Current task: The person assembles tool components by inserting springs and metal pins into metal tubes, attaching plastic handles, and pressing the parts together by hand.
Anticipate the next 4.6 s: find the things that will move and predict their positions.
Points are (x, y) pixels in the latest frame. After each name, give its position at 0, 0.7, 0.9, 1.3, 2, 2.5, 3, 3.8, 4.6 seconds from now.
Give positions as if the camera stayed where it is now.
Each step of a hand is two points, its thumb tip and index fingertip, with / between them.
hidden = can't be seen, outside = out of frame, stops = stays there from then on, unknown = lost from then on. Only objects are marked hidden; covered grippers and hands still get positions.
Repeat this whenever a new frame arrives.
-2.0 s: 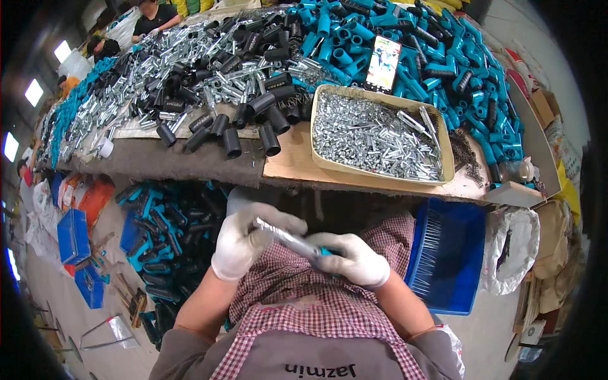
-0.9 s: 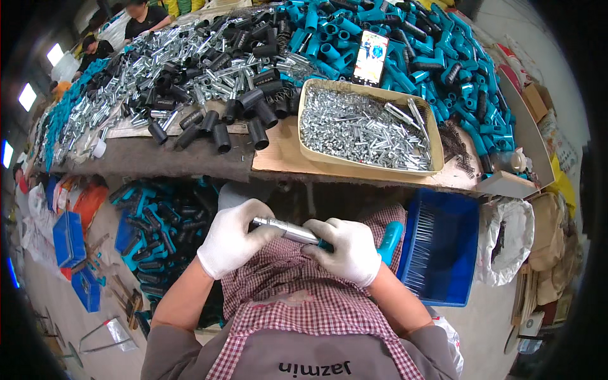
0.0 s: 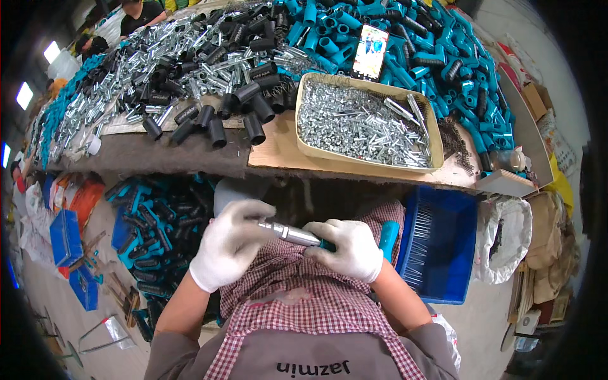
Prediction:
assembled teal and black tool with metal barrel: (326, 244) (338, 223) (317, 225) (298, 244) (313, 242) (313, 231) (325, 223) (184, 303) (215, 331)
left hand: (264, 245)/(273, 225) (277, 247)/(277, 202) (271, 268)/(279, 218) (295, 248)/(295, 223) (317, 242)/(310, 226) (314, 234)/(311, 228) (315, 232)/(313, 222) (189, 315)/(180, 297) (210, 349)/(204, 331)
right hand: (309, 253)/(307, 230) (329, 237)/(322, 216) (384, 197)/(364, 192) (302, 232)/(302, 224) (301, 233)/(302, 230) (309, 208)/(309, 206) (323, 206)/(319, 204) (327, 227)/(326, 216) (327, 224)/(323, 216)

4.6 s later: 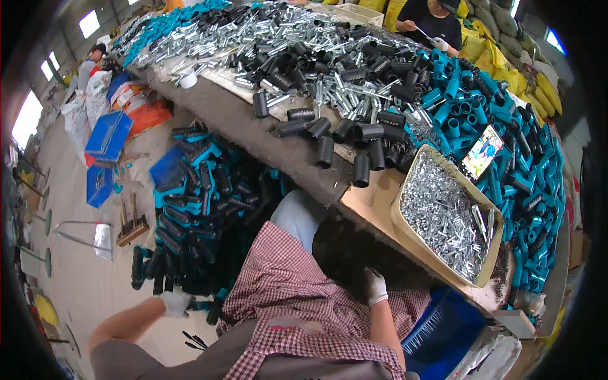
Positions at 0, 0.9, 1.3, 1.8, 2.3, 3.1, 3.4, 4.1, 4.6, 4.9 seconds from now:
slotted steel barrel tube: hidden hidden hidden hidden (351, 246) (355, 271) (339, 291) (335, 280) (326, 273) (317, 262)
narrow steel inner tube: hidden hidden hidden hidden hidden (338, 257) (315, 284) (348, 295) (341, 287) (333, 284)
left hand: (184, 318)/(190, 299) (296, 98)/(296, 97) (156, 100)/(153, 99) (277, 88)/(268, 84) (340, 130)/(336, 120) (320, 259)/(336, 248) (316, 301)/(342, 271) (347, 309)/(339, 267) (328, 287)/(332, 263) (323, 268)/(319, 232)
right hand: (357, 276)/(358, 267) (361, 271)/(359, 269) (357, 273)/(357, 271) (359, 273)/(360, 270) (372, 230)/(341, 217) (349, 284)/(362, 266) (336, 302)/(341, 280) (464, 207)/(472, 209) (456, 210)/(460, 209) (486, 190)/(488, 184)

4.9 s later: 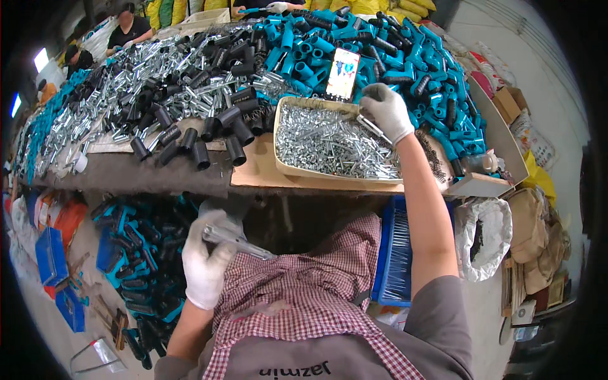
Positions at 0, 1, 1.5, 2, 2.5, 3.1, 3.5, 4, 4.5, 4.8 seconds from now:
slotted steel barrel tube: (233, 241) (267, 232) (296, 269) (294, 259) (306, 251) (293, 248) (276, 240) (269, 245) (278, 265) (279, 266)
narrow steel inner tube: (258, 252) (297, 244) hidden hidden hidden hidden hidden hidden hidden hidden
thin steel firing pin rod: hidden hidden hidden hidden hidden (414, 233) (305, 252) (306, 250) (324, 249) (315, 253)
left hand: (237, 242)/(223, 218) (258, 224)/(244, 200) (295, 280)/(298, 264) (291, 267)/(291, 254) (296, 260)/(297, 246) (291, 264)/(291, 242) (278, 259)/(271, 233) (267, 262)/(264, 239) (278, 278)/(277, 259) (282, 277)/(283, 260)
right hand: (360, 101)/(360, 95) (322, 243)/(307, 239) (312, 254)/(300, 258) (398, 244)/(397, 241) (389, 249)/(388, 244) (412, 226)/(414, 222) (308, 257)/(301, 246) (314, 253)/(311, 247) (321, 256)/(322, 248) (307, 261)/(307, 249)

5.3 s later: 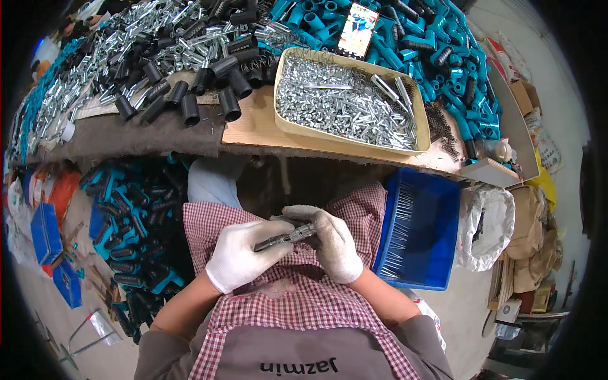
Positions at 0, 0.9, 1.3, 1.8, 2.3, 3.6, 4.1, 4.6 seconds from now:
slotted steel barrel tube: (284, 238) (276, 224) (276, 221) (275, 227) (274, 243) (319, 232) (301, 222) hidden
teal plastic tube housing: hidden hidden hidden (427, 116) (325, 231) (314, 234) (298, 224) (279, 224)
left hand: (287, 251)/(286, 230) (273, 240)/(272, 221) (274, 235)/(272, 214) (274, 243)/(271, 219) (274, 257)/(277, 232) (306, 259)/(308, 224) (296, 249)/(292, 214) (289, 239)/(284, 215)
right hand: (319, 212)/(289, 210) (403, 67)/(407, 63) (430, 52)/(440, 51) (423, 117)/(419, 103) (336, 245)/(322, 218) (322, 210)/(314, 196) (367, 112)/(370, 108) (300, 227)/(296, 218)

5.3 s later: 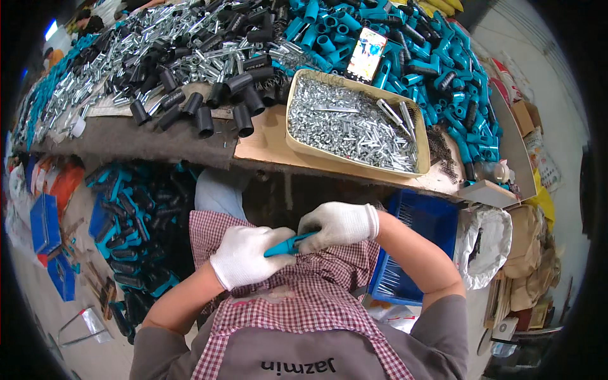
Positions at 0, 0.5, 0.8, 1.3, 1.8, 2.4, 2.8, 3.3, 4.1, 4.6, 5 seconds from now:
slotted steel barrel tube: hidden (285, 213) (279, 219) (283, 223) (287, 223) (292, 223) (276, 215) (251, 248) (209, 244) (206, 247) (230, 259)
teal plastic tube housing: (290, 245) (286, 213) (281, 219) (282, 221) (271, 230) (289, 223) (276, 214) (266, 195) (200, 193) (201, 194) (266, 224)
black plastic grip sleeve: (204, 122) (204, 122) (204, 122) (204, 122) (204, 122) (204, 122) (204, 122) (204, 122) (204, 122) (233, 149) (293, 198)
left hand: (290, 260)/(288, 238) (271, 234)/(273, 204) (269, 240)/(268, 210) (269, 240)/(269, 203) (269, 247)/(270, 197) (282, 246)/(279, 214) (268, 238)/(261, 210) (259, 221)/(259, 196) (186, 200)/(209, 197) (192, 202)/(209, 196) (254, 234)/(261, 228)
right hand: (303, 253)/(308, 238) (308, 166)/(312, 161) (316, 130)/(321, 126) (303, 183)/(303, 175) (283, 239)/(280, 218) (315, 162)/(314, 155) (333, 117)/(337, 118) (274, 208)/(278, 203) (209, 143)/(220, 129) (247, 151)/(242, 134) (299, 164)/(300, 182)

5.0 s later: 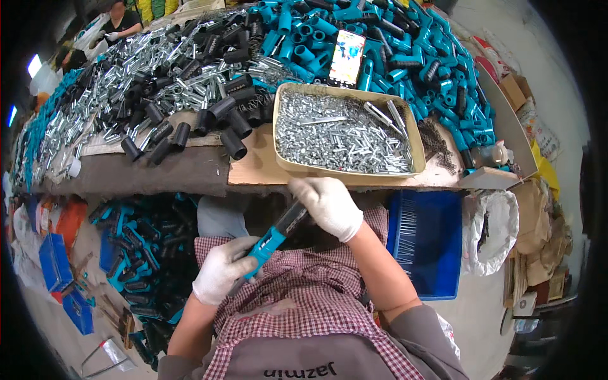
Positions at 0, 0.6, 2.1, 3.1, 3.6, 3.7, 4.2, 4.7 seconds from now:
slotted steel barrel tube: (238, 283) hidden hidden hidden hidden hidden hidden (221, 305)
teal plastic tube housing: (268, 245) (294, 257) (310, 248) (296, 242) (286, 240) (280, 243) (264, 258) (257, 297)
black plastic grip sleeve: (291, 218) (311, 248) (335, 238) (310, 234) (305, 231) (299, 232) (281, 247) (280, 293)
dark coil spring: hidden hidden hidden (334, 219) (331, 210) (326, 211) (305, 228) hidden
teal pistol-grip handle: (456, 134) (456, 134) (456, 134) (445, 123) (383, 185) (375, 190) (357, 200) (347, 248)
left hand: (257, 257)/(265, 249) (314, 265)/(301, 233) (319, 264)/(315, 225) (311, 261)/(299, 222) (306, 260)/(293, 216) (300, 260)/(287, 218) (279, 275)/(269, 234) (271, 303)/(285, 286)
right hand: (292, 183)/(297, 199) (318, 230)/(312, 228) (342, 221)/(339, 210) (452, 129)/(458, 127) (392, 210)/(403, 179) (385, 218)/(395, 185) (371, 225)/(382, 191) (336, 284)/(314, 289)

